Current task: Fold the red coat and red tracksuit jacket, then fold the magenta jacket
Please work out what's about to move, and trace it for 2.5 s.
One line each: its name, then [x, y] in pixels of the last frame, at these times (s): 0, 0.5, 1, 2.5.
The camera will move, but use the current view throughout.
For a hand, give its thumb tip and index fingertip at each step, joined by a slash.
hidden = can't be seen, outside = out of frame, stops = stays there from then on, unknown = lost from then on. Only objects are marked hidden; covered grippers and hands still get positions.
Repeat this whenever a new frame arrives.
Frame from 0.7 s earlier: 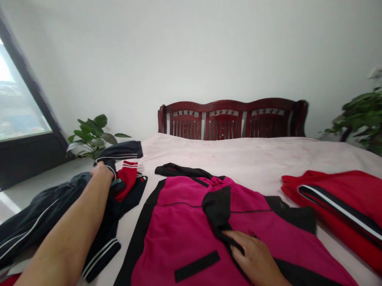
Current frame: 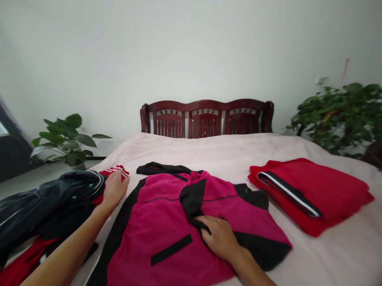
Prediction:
left hand: [129, 177]/[125, 171] [160, 209]/[159, 196] [161, 211]/[161, 197] [146, 175]/[145, 172]
right hand: [204, 230]/[193, 219] [223, 182]/[223, 178] [230, 182]/[233, 183] [236, 181]/[237, 184]

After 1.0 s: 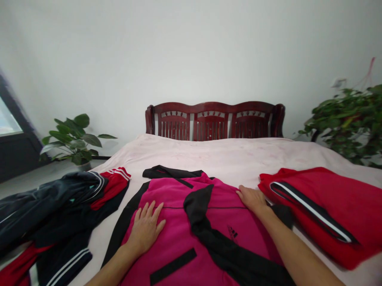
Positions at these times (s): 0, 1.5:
left hand: [162, 219]/[162, 204] [147, 179]/[147, 175]

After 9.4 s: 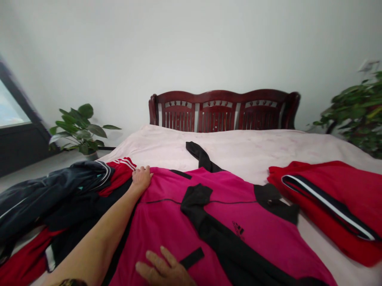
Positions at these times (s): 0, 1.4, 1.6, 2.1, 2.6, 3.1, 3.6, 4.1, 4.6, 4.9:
magenta jacket with black sleeves: [200, 222] [196, 255] [196, 255] [196, 255] [196, 255] [195, 248] stops
left hand: [151, 171]/[149, 167] [147, 264]/[151, 236] [143, 261]/[148, 237] [140, 263]/[147, 237] [138, 263]/[147, 238] [138, 263]/[147, 238] [138, 264]/[148, 237] [139, 263]/[148, 237] outside/[135, 269] outside
right hand: outside outside/[183, 264] outside/[191, 262] outside/[191, 284] [256, 235]/[254, 216] [225, 226]/[224, 219] [203, 268]/[193, 252] outside outside outside/[248, 281]

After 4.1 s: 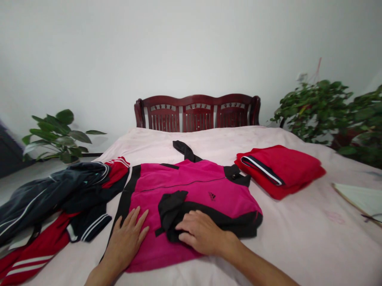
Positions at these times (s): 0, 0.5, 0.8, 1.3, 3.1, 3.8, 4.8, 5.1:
magenta jacket with black sleeves: [182, 207] [183, 208] [183, 208] [182, 207] [183, 194] [181, 190] [183, 195] [183, 193]
left hand: [144, 227]/[149, 211] [134, 254]/[142, 229] [112, 267]/[124, 245] [107, 264]/[127, 247] [124, 244]/[140, 230] [133, 206]/[130, 195] [125, 206]/[126, 198] [166, 224]/[171, 206]
right hand: [182, 236]/[178, 231] [228, 243]/[208, 225] [234, 229]/[216, 219] [234, 236]/[220, 219] [209, 190]/[207, 192] [222, 190]/[223, 177] [237, 189]/[234, 182] [194, 213]/[188, 198]

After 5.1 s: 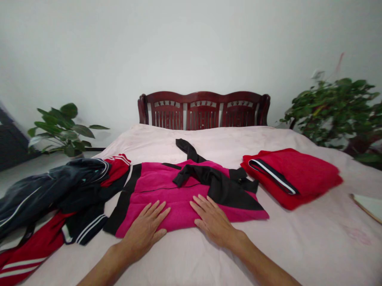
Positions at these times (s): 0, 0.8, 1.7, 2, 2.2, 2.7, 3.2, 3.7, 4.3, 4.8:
left hand: [165, 228]/[172, 210] [161, 197]/[162, 192] [169, 163]/[167, 161] [125, 188]/[125, 190] [122, 214]/[127, 213] [132, 210]/[137, 211] [133, 210]/[139, 205] [123, 197]/[124, 198] [124, 227]/[121, 229] [127, 214]/[135, 202]
right hand: [196, 219]/[190, 201] [230, 185]/[232, 180] [234, 187]/[232, 182] [242, 203]/[233, 194] [246, 213]/[233, 203] [246, 214]/[234, 203] [236, 214]/[231, 208] [244, 211]/[238, 208] [255, 219]/[243, 214] [225, 191]/[220, 190]

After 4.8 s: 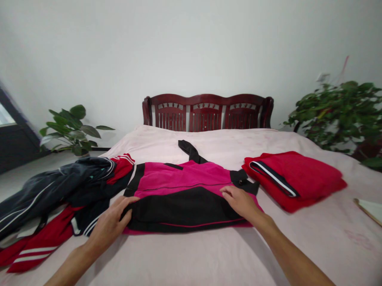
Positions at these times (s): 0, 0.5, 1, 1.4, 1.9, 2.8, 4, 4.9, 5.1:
left hand: [131, 210]/[139, 199] [109, 216]/[125, 201] [160, 222]/[165, 209] [139, 220]/[144, 205] [137, 219]/[141, 205] [136, 218]/[136, 203] [118, 210]/[115, 204] [125, 208]/[130, 201] [153, 210]/[156, 200]
right hand: [225, 191]/[220, 191] [210, 189]/[208, 190] [208, 209]/[208, 195] [238, 204]/[236, 195] unknown

